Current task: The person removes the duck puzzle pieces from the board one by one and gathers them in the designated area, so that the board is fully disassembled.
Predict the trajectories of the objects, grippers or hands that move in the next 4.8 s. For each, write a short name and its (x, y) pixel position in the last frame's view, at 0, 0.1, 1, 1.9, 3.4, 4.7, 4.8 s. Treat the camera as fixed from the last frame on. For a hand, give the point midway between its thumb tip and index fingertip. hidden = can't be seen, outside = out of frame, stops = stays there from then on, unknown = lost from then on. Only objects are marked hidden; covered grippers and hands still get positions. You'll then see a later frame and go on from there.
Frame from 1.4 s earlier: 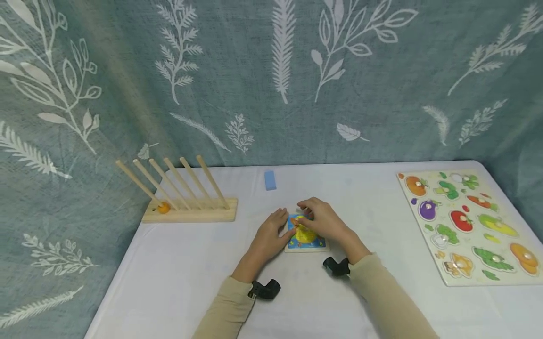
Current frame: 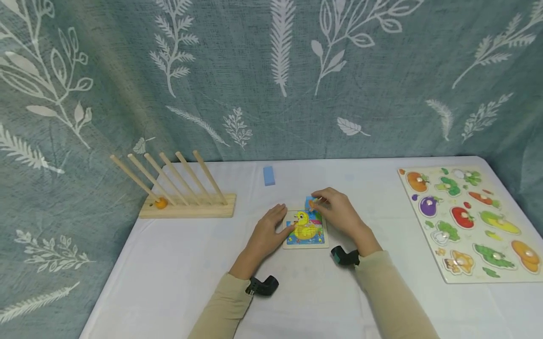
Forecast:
blue puzzle piece with orange duck beak: (311, 203) (318, 201) (342, 200) hidden (341, 201) stops
right hand: (299, 199) (306, 197) (332, 197) (312, 198) (287, 216) (290, 213) (290, 213)

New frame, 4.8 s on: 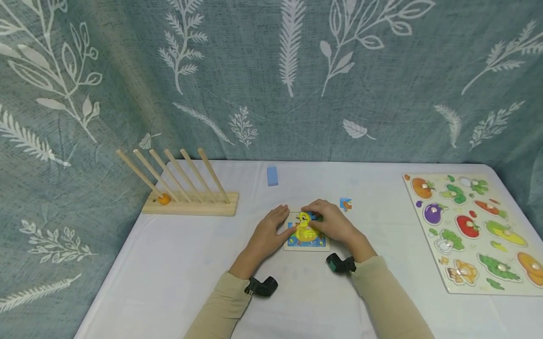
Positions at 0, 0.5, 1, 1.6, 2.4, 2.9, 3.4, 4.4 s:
puzzle piece with yellow duck head: (305, 218) (316, 210) (348, 202) (366, 204) stops
right hand: (293, 214) (303, 207) (334, 199) (354, 202) (345, 198) (317, 203) (301, 210) (300, 220)

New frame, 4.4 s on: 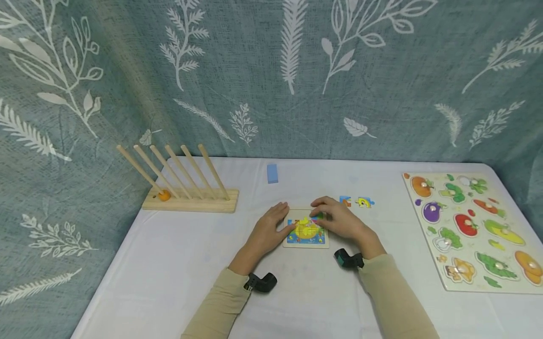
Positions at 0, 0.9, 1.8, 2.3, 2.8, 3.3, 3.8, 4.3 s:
blue, green and pink corner puzzle piece: (317, 216) (316, 213) (349, 199) (381, 202) stops
right hand: (300, 217) (304, 211) (337, 197) (365, 199) (369, 201) (370, 199) (346, 199) (310, 209)

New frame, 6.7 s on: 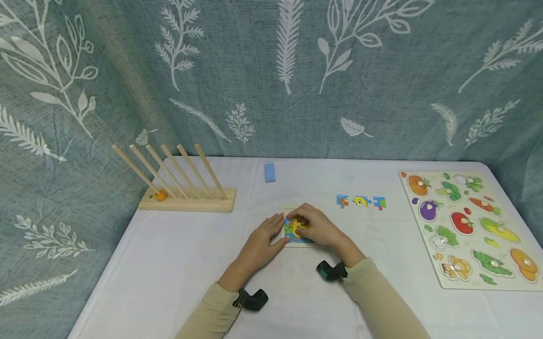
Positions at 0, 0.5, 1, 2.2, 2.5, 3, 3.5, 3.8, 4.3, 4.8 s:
blue and yellow duck chest puzzle piece: (291, 225) (291, 224) (293, 221) (342, 216) stops
right hand: (280, 222) (280, 221) (281, 218) (329, 215) (330, 215) (329, 210) (309, 216) (296, 218) (289, 222) (289, 222)

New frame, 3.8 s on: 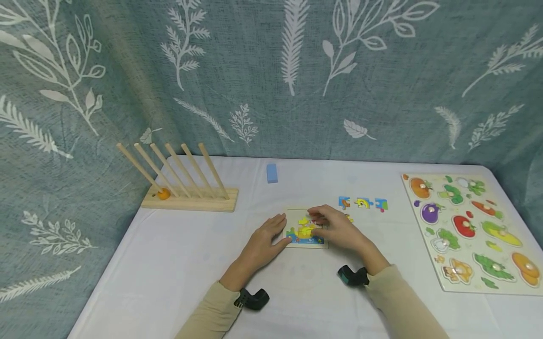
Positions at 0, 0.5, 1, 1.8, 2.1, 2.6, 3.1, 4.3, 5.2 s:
yellow duck body puzzle piece: (305, 228) (305, 227) (304, 226) (306, 221) (316, 216) (349, 216) (363, 220) stops
right hand: (298, 219) (291, 222) (291, 222) (295, 215) (306, 210) (336, 211) (351, 215) (350, 214) (316, 218)

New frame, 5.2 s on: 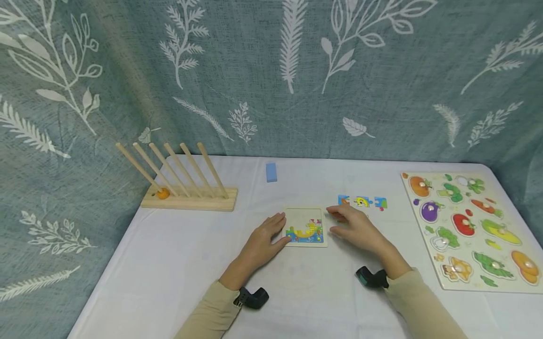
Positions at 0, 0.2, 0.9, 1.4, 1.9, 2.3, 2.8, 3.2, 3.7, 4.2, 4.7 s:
yellow duck tail puzzle piece: (316, 227) (316, 227) (315, 226) (315, 227) (317, 224) (331, 216) (370, 216) (381, 219) stops
right hand: (316, 217) (305, 217) (301, 224) (300, 224) (304, 220) (319, 211) (355, 213) (365, 216) (367, 216) (352, 215) (309, 220)

